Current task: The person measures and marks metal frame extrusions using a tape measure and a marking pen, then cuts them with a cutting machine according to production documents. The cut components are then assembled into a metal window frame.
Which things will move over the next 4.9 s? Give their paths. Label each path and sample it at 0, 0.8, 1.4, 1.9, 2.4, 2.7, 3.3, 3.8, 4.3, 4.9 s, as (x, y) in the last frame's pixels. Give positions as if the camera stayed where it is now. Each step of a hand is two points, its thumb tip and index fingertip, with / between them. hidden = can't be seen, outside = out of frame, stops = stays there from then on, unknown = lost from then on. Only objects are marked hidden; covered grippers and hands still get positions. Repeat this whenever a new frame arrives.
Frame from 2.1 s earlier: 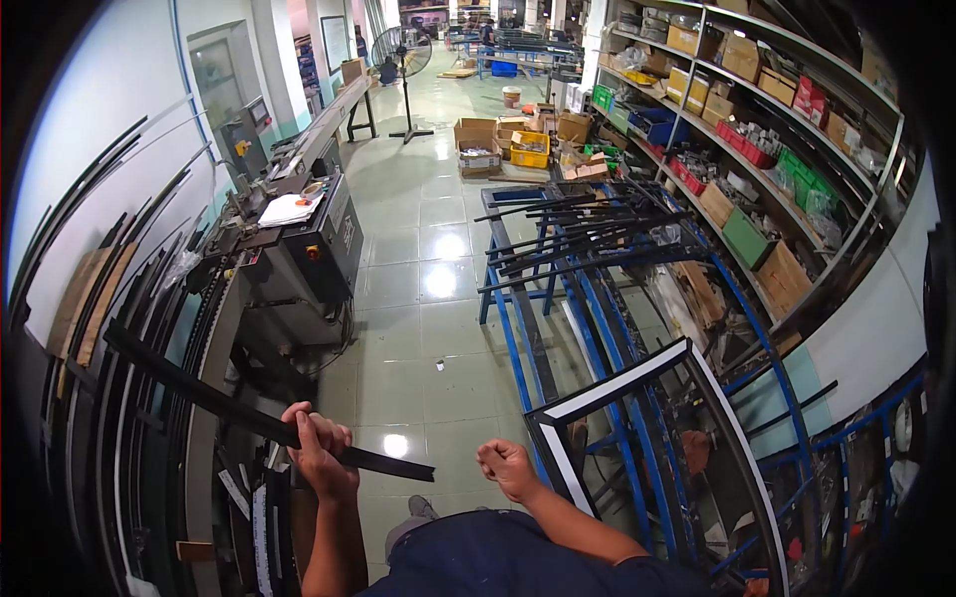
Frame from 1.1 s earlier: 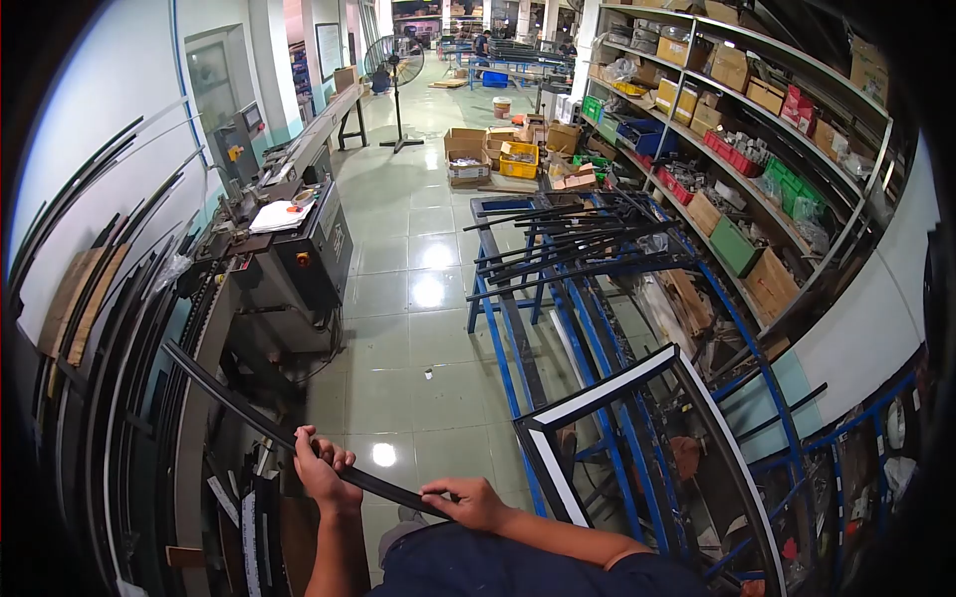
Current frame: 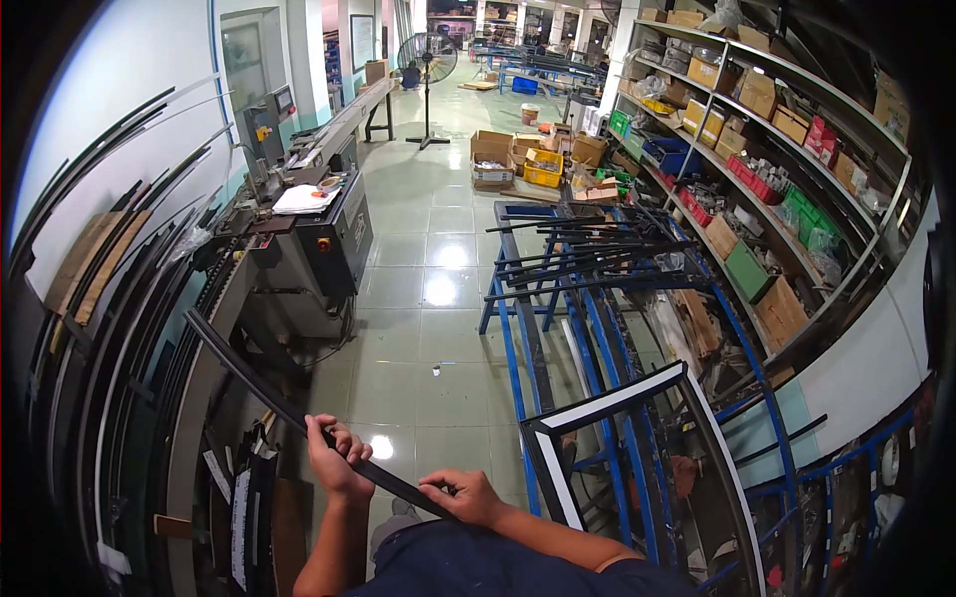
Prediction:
black metal extrusion strip: (309, 430) (293, 412) (295, 430) (284, 416) (263, 401) (249, 391) (253, 414) (281, 428) (302, 400) (580, 422)
left hand: (306, 418)/(329, 422) (294, 400)/(315, 414) (302, 402)/(304, 424) (269, 405)/(299, 423) (246, 395)/(289, 386) (231, 387)/(280, 389) (245, 402)/(277, 401) (291, 403)/(303, 413) (289, 366)/(291, 385) (422, 390)/(411, 407)
right hand: (426, 488)/(425, 480) (410, 495)/(405, 484) (412, 442)/(412, 437) (317, 424)/(320, 421) (257, 381)/(255, 370) (245, 389)/(242, 373) (242, 407)/(243, 395) (260, 434)/(264, 400) (335, 446)/(346, 426) (584, 416)/(573, 426)

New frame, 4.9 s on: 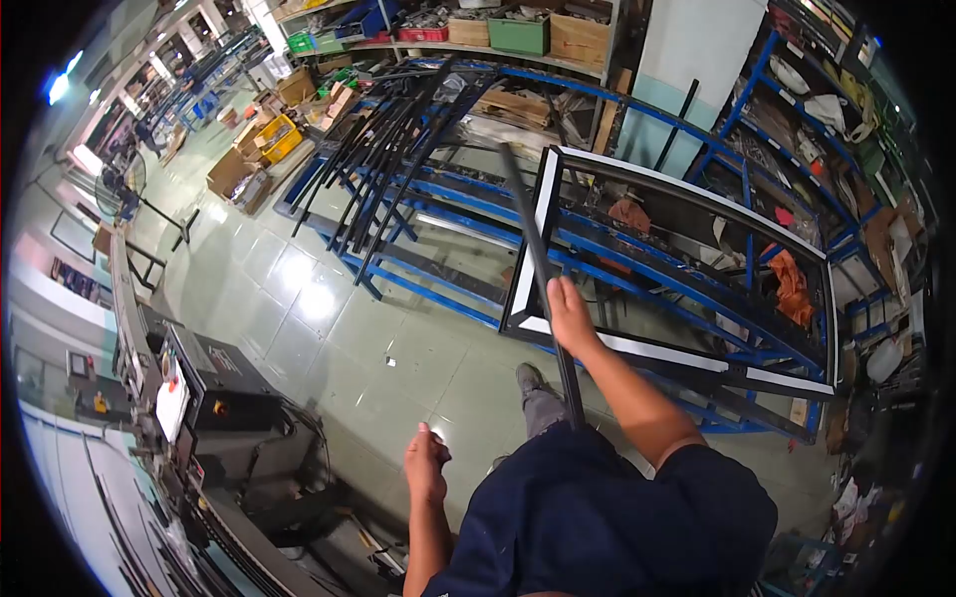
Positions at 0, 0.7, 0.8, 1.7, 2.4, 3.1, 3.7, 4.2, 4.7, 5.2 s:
black metal extrusion strip: (551, 291) (554, 214) stops
left hand: (421, 424)/(434, 444) (547, 310)/(529, 309) (544, 310)/(526, 309) (541, 306)/(524, 308) (541, 308)/(523, 310) (544, 295)/(515, 286) (546, 292)/(513, 290) (543, 293)/(516, 292) (549, 297)/(528, 297) (546, 296)/(526, 298)
right hand: (549, 284)/(549, 298) (557, 215)/(554, 225) (555, 215)/(552, 225) (554, 217)/(550, 222) (555, 218)/(551, 225) (549, 215)/(553, 231) (546, 214)/(554, 225) (558, 208)/(558, 220) stops

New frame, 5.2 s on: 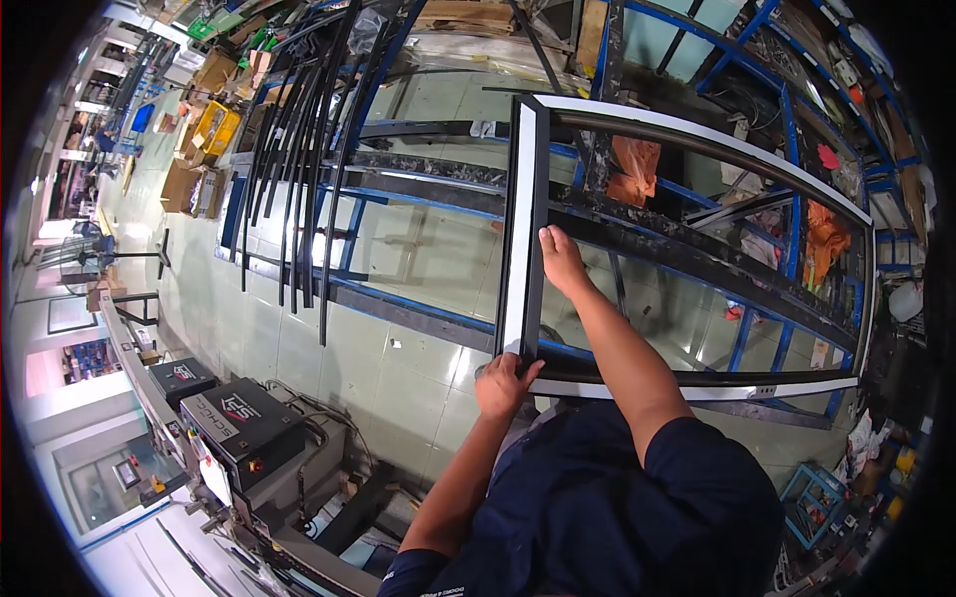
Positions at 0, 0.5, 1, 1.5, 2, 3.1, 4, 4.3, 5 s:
left hand: (540, 363)/(515, 367) (534, 348)/(497, 347) (537, 347)/(501, 338) (456, 367)/(457, 367) (410, 449)/(392, 437) (307, 463)/(311, 458) (247, 405)/(253, 404) (254, 407)/(259, 401) (206, 432)/(205, 429)
right hand: (542, 229)/(543, 234) (538, 230)/(538, 241) (535, 227)/(540, 246) (536, 251)/(546, 240) (401, 410)/(399, 434) (249, 315)/(253, 311) (232, 248)/(236, 251) (219, 274)/(223, 273) (185, 341)/(189, 338)

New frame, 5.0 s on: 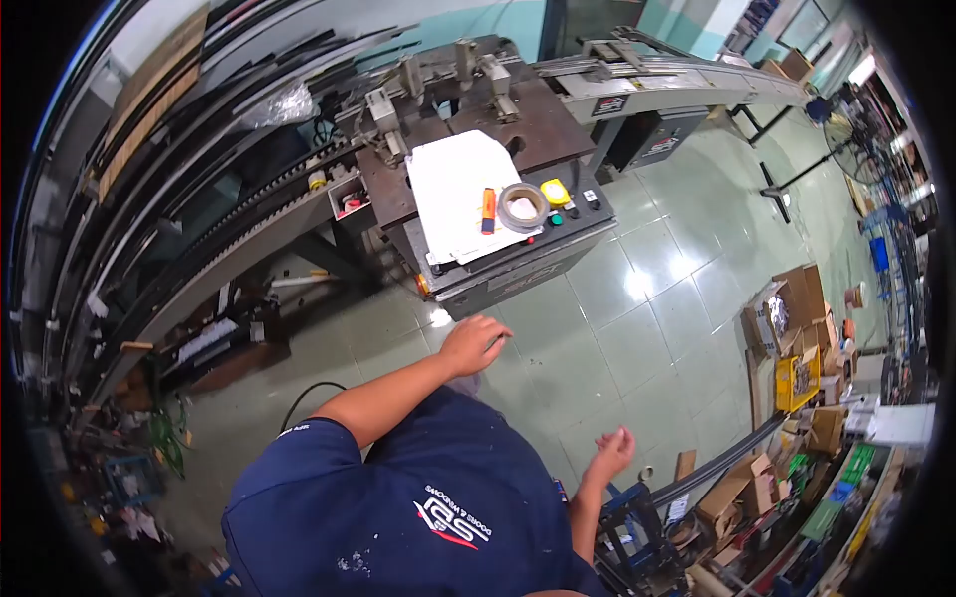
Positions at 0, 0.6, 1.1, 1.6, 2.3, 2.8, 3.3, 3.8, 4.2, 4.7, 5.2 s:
yellow tape measure: (554, 193) (554, 193) (554, 193) (554, 193) (554, 193) (510, 243) (447, 316) (278, 434) (205, 493) (213, 541) (205, 587)
left hand: (498, 343)/(506, 336) (366, 247)/(366, 233) (246, 232)/(243, 225) (227, 204)/(226, 201) (228, 190)/(230, 191) unknown
right hand: (621, 432)/(620, 429) (556, 254)/(554, 252) (381, 212)/(381, 210) (312, 215)/(314, 213) (539, 204)/(567, 214) unknown

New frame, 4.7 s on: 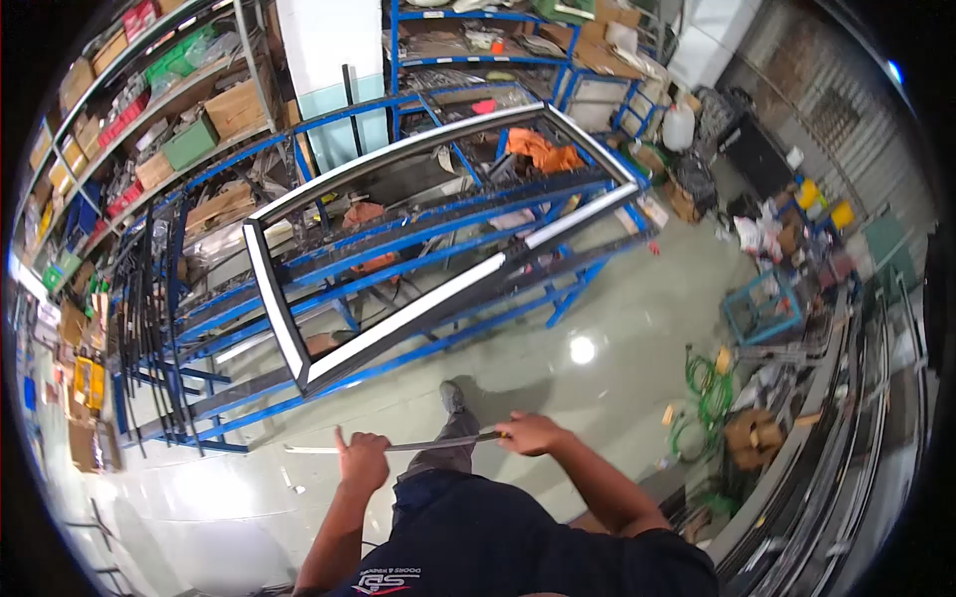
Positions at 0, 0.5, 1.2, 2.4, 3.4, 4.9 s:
yellow tape measure: (508, 433) (583, 285) (592, 169) (594, 190) (625, 154) (637, 157)
left hand: (387, 451)/(389, 449) (438, 314)/(440, 310) (400, 286)/(398, 283) (458, 279)/(454, 271) (508, 255)/(503, 249) (512, 239)/(510, 233)
right hand: (503, 445)/(502, 437) (582, 293)/(574, 279) (603, 188)/(593, 180) (594, 194)/(588, 189) (631, 162)/(624, 158) (641, 172)/(636, 170)

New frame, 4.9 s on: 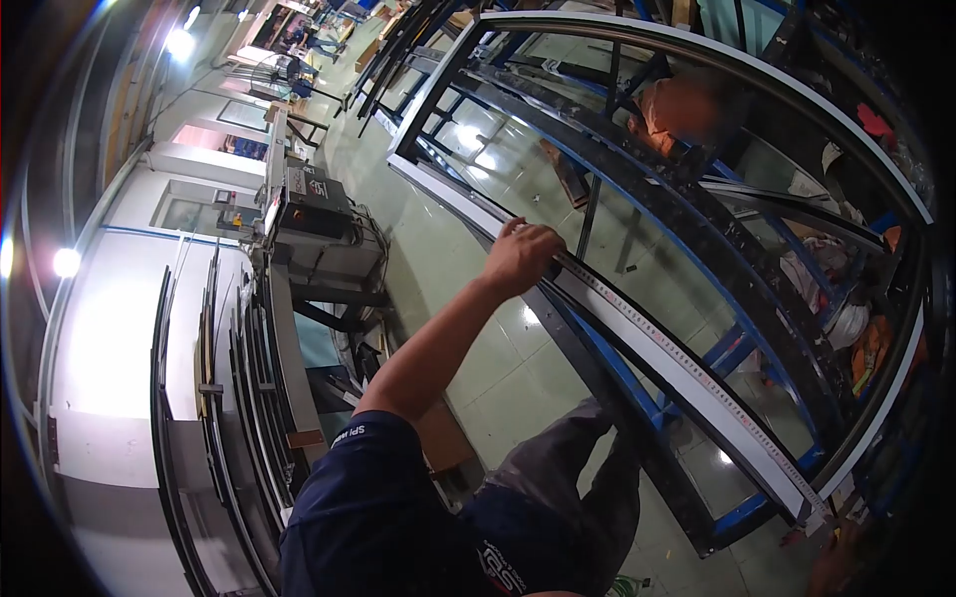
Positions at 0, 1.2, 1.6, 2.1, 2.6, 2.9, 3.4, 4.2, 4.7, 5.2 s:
yellow tape measure: (838, 531) (837, 519) (852, 504) (826, 518) (823, 514) (820, 511) (819, 509) (594, 524) hidden hidden
left hand: (550, 255)/(564, 249) (507, 234)/(514, 228) (488, 223)/(493, 217) (486, 223)/(488, 216) (487, 220)/(485, 209) (487, 217)/(485, 207) (492, 221)/(490, 213) (454, 380)/(448, 363) (298, 352)/(304, 352) (158, 295)/(159, 293)
right hand: (833, 534)/(845, 518) (834, 520)/(848, 506) (841, 525)/(847, 511) (821, 516)/(829, 509) (820, 518)/(826, 518) (819, 519)/(824, 520) (820, 517)/(827, 515) (582, 491)/(628, 482) (441, 383)/(473, 357) (372, 293)/(385, 272)

